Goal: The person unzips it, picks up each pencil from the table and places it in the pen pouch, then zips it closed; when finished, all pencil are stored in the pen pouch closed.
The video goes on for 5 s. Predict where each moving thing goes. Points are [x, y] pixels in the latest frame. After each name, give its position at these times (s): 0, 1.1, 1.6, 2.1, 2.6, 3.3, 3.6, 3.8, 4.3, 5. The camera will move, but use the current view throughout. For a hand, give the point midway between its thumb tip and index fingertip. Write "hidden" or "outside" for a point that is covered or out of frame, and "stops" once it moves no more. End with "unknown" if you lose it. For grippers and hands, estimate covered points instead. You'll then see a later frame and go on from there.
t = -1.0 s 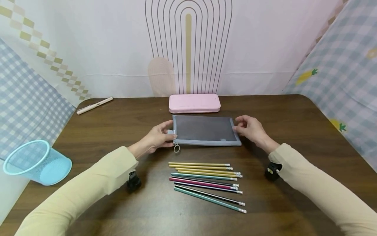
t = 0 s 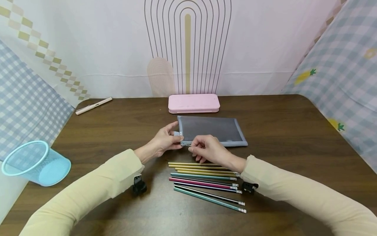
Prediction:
gray mesh zipper pouch: [211, 130] [198, 129] [198, 129] [198, 128] [199, 130] [201, 130] [202, 131] [203, 131] [204, 131] [212, 129]
left hand: [182, 130] [171, 132] [170, 131] [169, 131] [170, 131] [172, 129] [172, 129] [172, 129] [172, 130] [179, 130]
right hand: [191, 151] [233, 140] [243, 139] [247, 138] [245, 143] [235, 129] [235, 129] [234, 130] [236, 132] [242, 133]

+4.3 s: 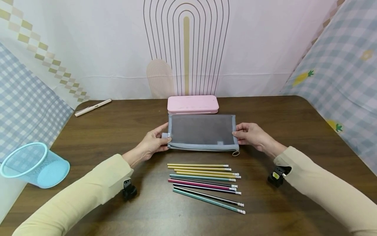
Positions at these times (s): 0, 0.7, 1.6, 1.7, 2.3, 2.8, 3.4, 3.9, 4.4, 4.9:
gray mesh zipper pouch: [203, 132] [211, 130] [214, 132] [216, 134] [228, 130] [238, 142] [246, 143] [246, 143] [245, 143] [242, 143]
yellow pencil: [198, 165] [198, 165] [198, 165] [198, 165] [198, 165] [198, 165] [198, 165] [196, 163] [202, 145] [226, 140]
left hand: [172, 131] [178, 131] [213, 143] [216, 144] [230, 144] [225, 147] [200, 160] [195, 163] [203, 146] [229, 137]
right hand: [235, 133] [241, 133] [246, 138] [248, 134] [227, 137] [236, 130] [245, 130] [245, 131] [243, 131] [239, 130]

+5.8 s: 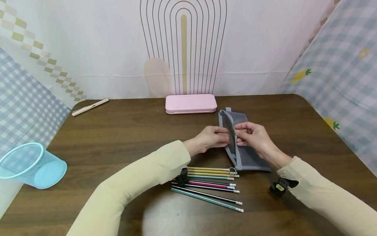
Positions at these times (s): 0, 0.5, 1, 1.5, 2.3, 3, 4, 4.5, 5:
yellow pencil: [199, 168] [199, 168] [199, 168] [196, 164] [223, 140] hidden hidden hidden hidden
yellow pencil: [206, 171] [206, 171] [206, 171] [206, 171] [206, 171] [206, 171] [206, 171] [201, 165] [204, 147]
left hand: [229, 135] [204, 163] [200, 166] [197, 164] [226, 135] [235, 136] [201, 169] [196, 165] [202, 149]

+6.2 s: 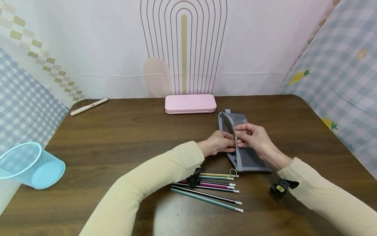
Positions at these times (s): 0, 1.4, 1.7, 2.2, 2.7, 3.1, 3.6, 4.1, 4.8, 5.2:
yellow pencil: [207, 174] [207, 174] [206, 174] [203, 171] [202, 145] [224, 140] hidden hidden hidden hidden
left hand: [237, 141] [200, 171] [199, 172] [195, 170] [199, 149] [225, 140] [235, 140] [233, 142] [200, 173] [199, 175]

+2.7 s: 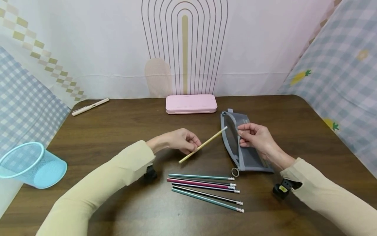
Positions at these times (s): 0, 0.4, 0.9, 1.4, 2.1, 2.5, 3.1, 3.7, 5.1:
yellow pencil: [203, 145] [225, 140] hidden hidden hidden hidden hidden hidden hidden
teal pencil: [201, 176] [201, 176] [201, 176] [201, 176] [201, 176] [201, 176] [201, 176] [206, 145] hidden
left hand: [199, 149] [226, 140] [236, 140] [234, 143] [201, 173] [200, 175] [197, 174] [206, 148] [228, 148]

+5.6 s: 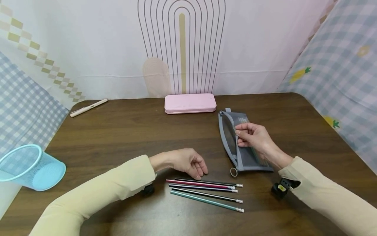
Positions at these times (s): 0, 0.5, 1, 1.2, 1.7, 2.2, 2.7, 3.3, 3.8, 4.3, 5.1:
black pencil: [209, 182] [209, 182] [207, 178] [208, 178] [200, 175] [194, 154] [221, 137] hidden hidden hidden hidden
left hand: [204, 176] [201, 178] [200, 176] [200, 176] [193, 174] [189, 157] [222, 139] [233, 140] [207, 169] [201, 179] [199, 180]

